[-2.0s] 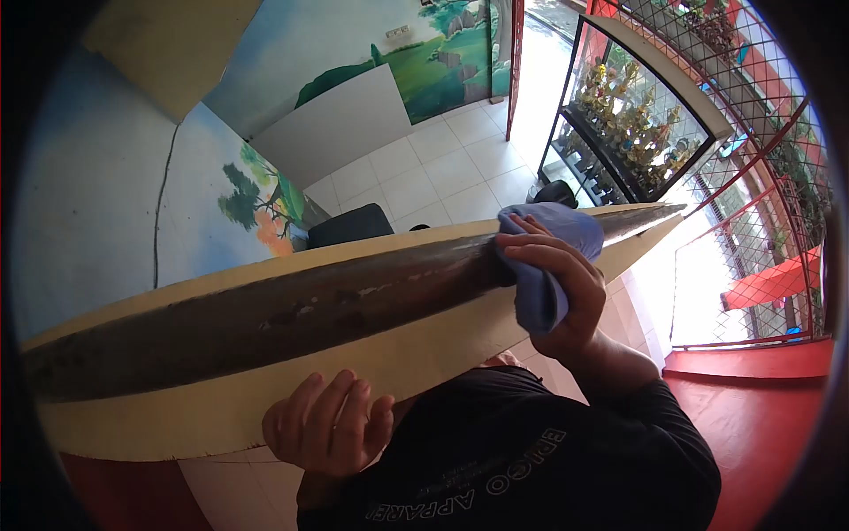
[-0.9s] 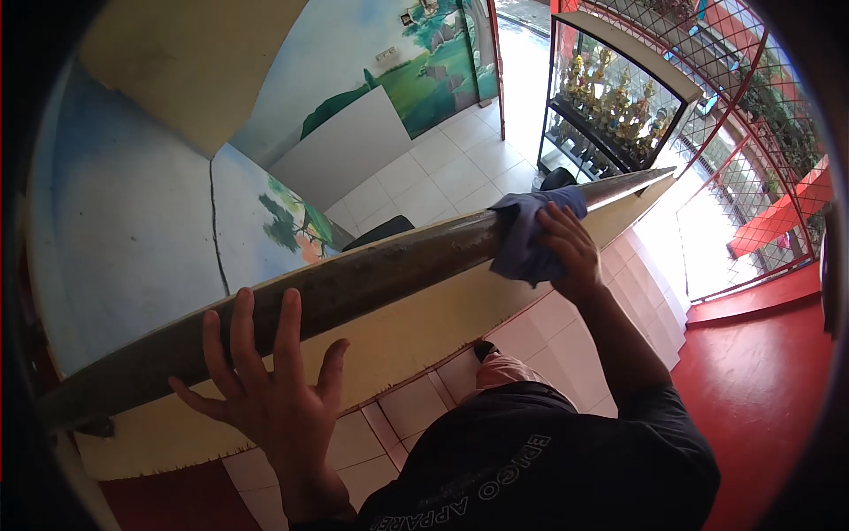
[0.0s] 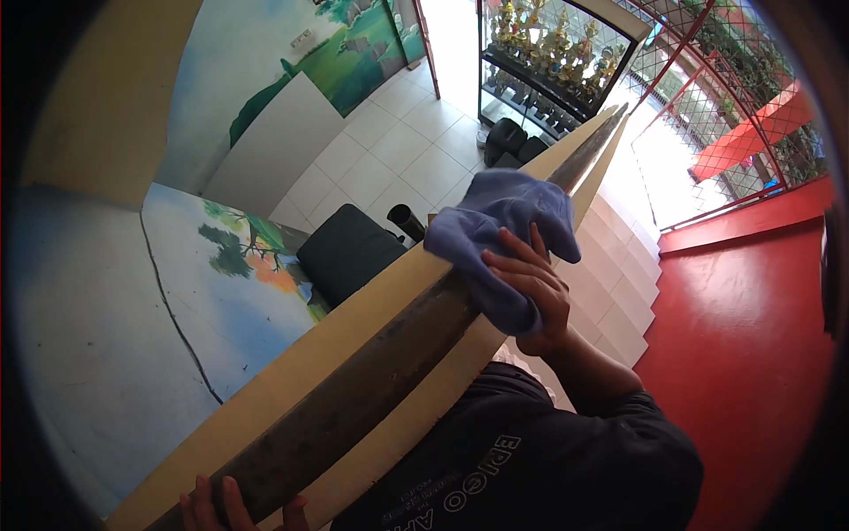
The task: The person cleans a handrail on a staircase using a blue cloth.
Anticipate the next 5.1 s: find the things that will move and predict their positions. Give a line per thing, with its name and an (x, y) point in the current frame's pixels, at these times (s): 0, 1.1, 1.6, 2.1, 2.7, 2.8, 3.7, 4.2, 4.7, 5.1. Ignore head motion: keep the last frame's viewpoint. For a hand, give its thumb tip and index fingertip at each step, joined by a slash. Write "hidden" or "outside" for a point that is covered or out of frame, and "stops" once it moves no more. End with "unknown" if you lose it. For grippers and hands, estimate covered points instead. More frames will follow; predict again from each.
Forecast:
blue cloth: (501, 239) (569, 228) (535, 212) (544, 205) (538, 195) (540, 212) (538, 211) (520, 277) (344, 452) outside
left hand: (301, 494)/(222, 473) (306, 499)/(223, 476) (298, 492)/(224, 475) (296, 497)/(226, 477) (297, 499)/(228, 478) (297, 500)/(230, 479) (298, 502)/(232, 479) (297, 497)/(229, 478) outside/(243, 525) outside
right hand: (515, 282)/(501, 255) (598, 210)/(577, 197) (586, 200)/(565, 182) (590, 190)/(568, 174) (586, 195)/(552, 177) (578, 198)/(536, 179) (510, 227)/(504, 208) (503, 299)/(495, 256) (371, 470)/(305, 482) outside

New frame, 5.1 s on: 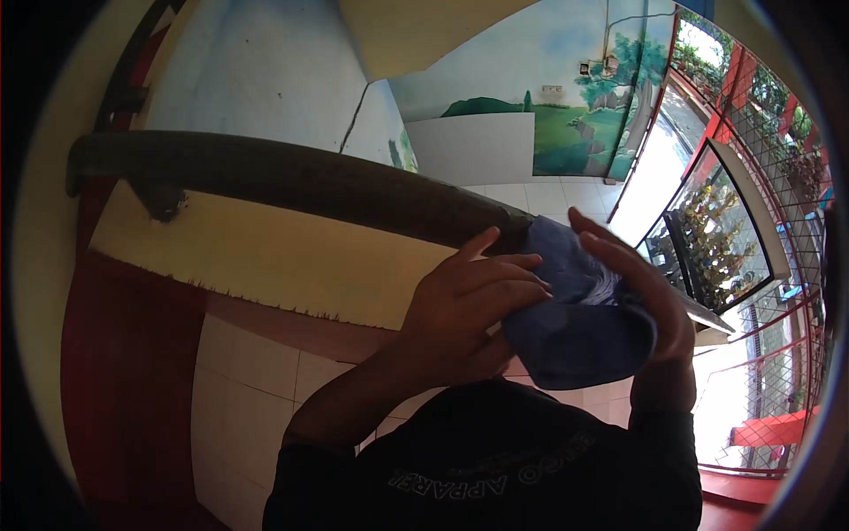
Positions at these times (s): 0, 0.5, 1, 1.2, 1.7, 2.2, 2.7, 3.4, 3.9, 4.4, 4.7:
blue cloth: (574, 305) (447, 249) (433, 247) (430, 240) (404, 235) (422, 230) (398, 220) (432, 222) (428, 217) stops
left hand: (540, 326)/(544, 296) (324, 115)/(297, 46) (372, 243)/(321, 257) (376, 240)/(370, 238) (393, 217)/(332, 154) (455, 214)/(427, 167) (476, 286)/(505, 206) (420, 181)/(373, 109) (405, 174)/(369, 104) (410, 163)/(355, 102) (406, 165)/(356, 105)
right hand: (579, 349)/(580, 237) (449, 111)/(490, 35) (475, 268)/(444, 196) (474, 267)/(452, 195) (509, 293)/(468, 170) (520, 292)/(489, 157) (532, 243)/(505, 151) (520, 298)/(545, 223) (571, 302)/(572, 243) (580, 292)/(574, 233) (568, 297)/(566, 231)

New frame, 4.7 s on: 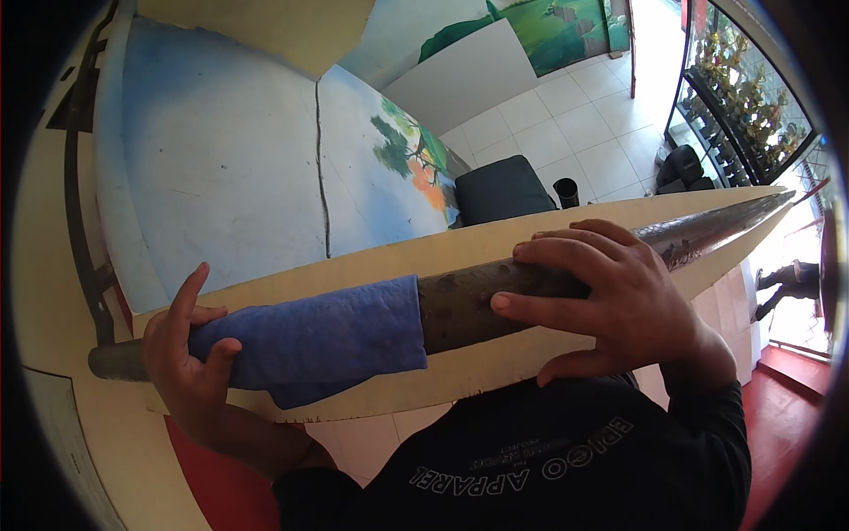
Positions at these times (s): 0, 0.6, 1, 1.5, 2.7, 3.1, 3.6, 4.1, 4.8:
blue cloth: (318, 339) (313, 341) (315, 337) (317, 335) (449, 321) (455, 332) (530, 307) (510, 342) (529, 394)
left hand: (242, 352)/(197, 269) (227, 372)/(172, 281) (413, 374)/(339, 276) (405, 370)/(357, 294) (541, 402)/(510, 319) (550, 423)/(510, 313) (429, 359)/(375, 334) (424, 364)/(398, 378) (453, 435)/(451, 397)
right hand: (540, 369)/(506, 293) (548, 360)/(532, 230) (569, 292)/(561, 254) (552, 242)/(572, 241) (581, 256)/(561, 229) (560, 258)/(530, 247) (653, 244)/(664, 218) (584, 338)/(623, 275) (621, 349)/(627, 258)

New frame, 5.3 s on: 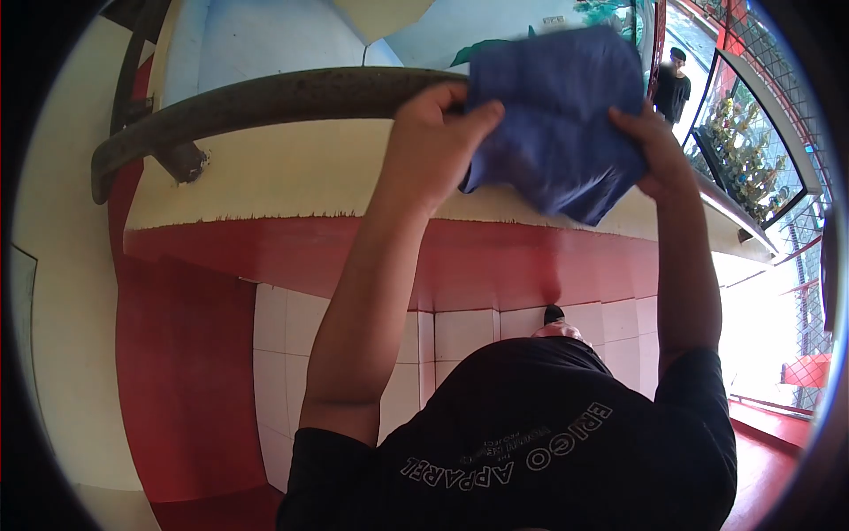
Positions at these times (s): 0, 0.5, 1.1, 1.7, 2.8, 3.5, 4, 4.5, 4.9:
blue cloth: (554, 122) (543, 136) (535, 136) (524, 134) (434, 125) (376, 121) (343, 114) (343, 123) (348, 140)
left hand: (501, 102)/(490, 104) (483, 88)/(460, 86) (495, 136)/(469, 84) (322, 48)/(289, 27) (214, 58)/(228, 39) (191, 87)/(210, 70) (293, 138)/(268, 142) (275, 146)/(266, 144) (284, 175)/(257, 159)
right hand: (611, 111)/(608, 87) (619, 130)/(627, 86) (579, 165)/(556, 80) (486, 141)/(485, 72) (395, 129)/(394, 60) (339, 137)/(355, 72) (290, 49)/(319, 79) (314, 51)/(333, 76) (333, 64)/(351, 86)

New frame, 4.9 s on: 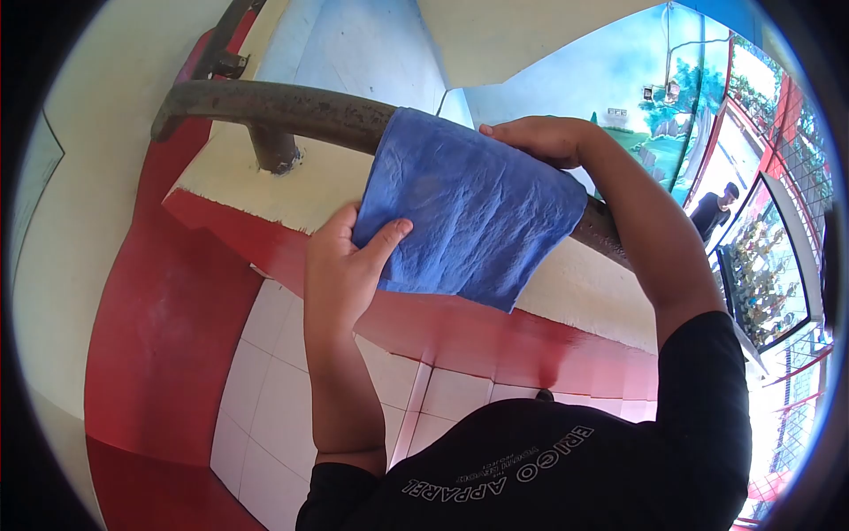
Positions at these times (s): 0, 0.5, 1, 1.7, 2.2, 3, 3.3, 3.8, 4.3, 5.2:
blue cloth: (467, 210) (480, 218) (490, 218) (456, 195) (516, 221) (702, 280) (732, 295) (690, 290) (683, 294) (731, 298)
left hand: (404, 223)/(371, 190) (493, 171)/(463, 129) (486, 147)/(456, 134) (389, 42)/(378, 43) (380, 52)/(371, 59) (389, 65)/(382, 62) (377, 66)/(374, 62) (363, 76)/(364, 70) (357, 82)/(364, 68) (359, 81)/(366, 67)
right hand: (478, 129)/(471, 150) (604, 181)/(625, 178) unknown

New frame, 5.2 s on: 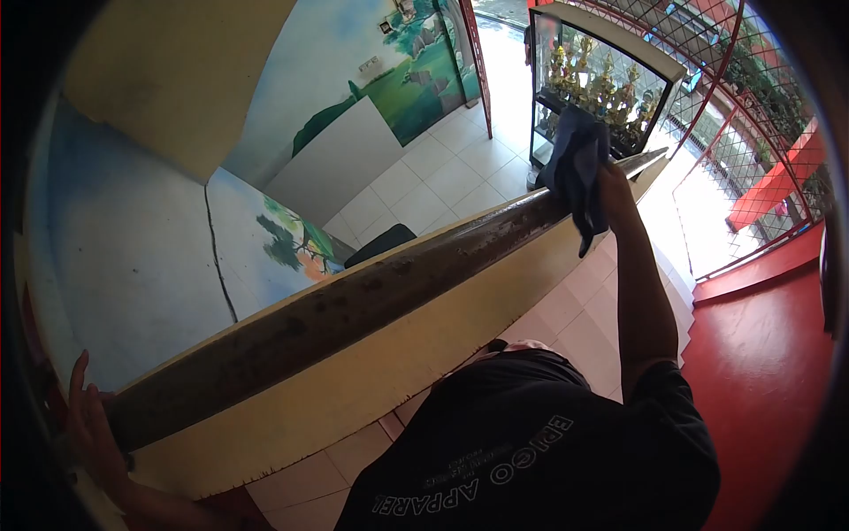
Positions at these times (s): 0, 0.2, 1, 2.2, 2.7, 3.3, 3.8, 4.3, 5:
blue cloth: (578, 170) (496, 228) (499, 213) (516, 223) (431, 261) (355, 302) (475, 252) (449, 268) (423, 288)
right hand: (593, 151)/(575, 164) (500, 232)/(484, 212) (538, 215)/(517, 196) (524, 242)/(513, 216) (449, 250)/(439, 237) (298, 290)/(337, 286) (482, 304)/(464, 294) (461, 328)/(433, 326) (436, 293)/(390, 267)

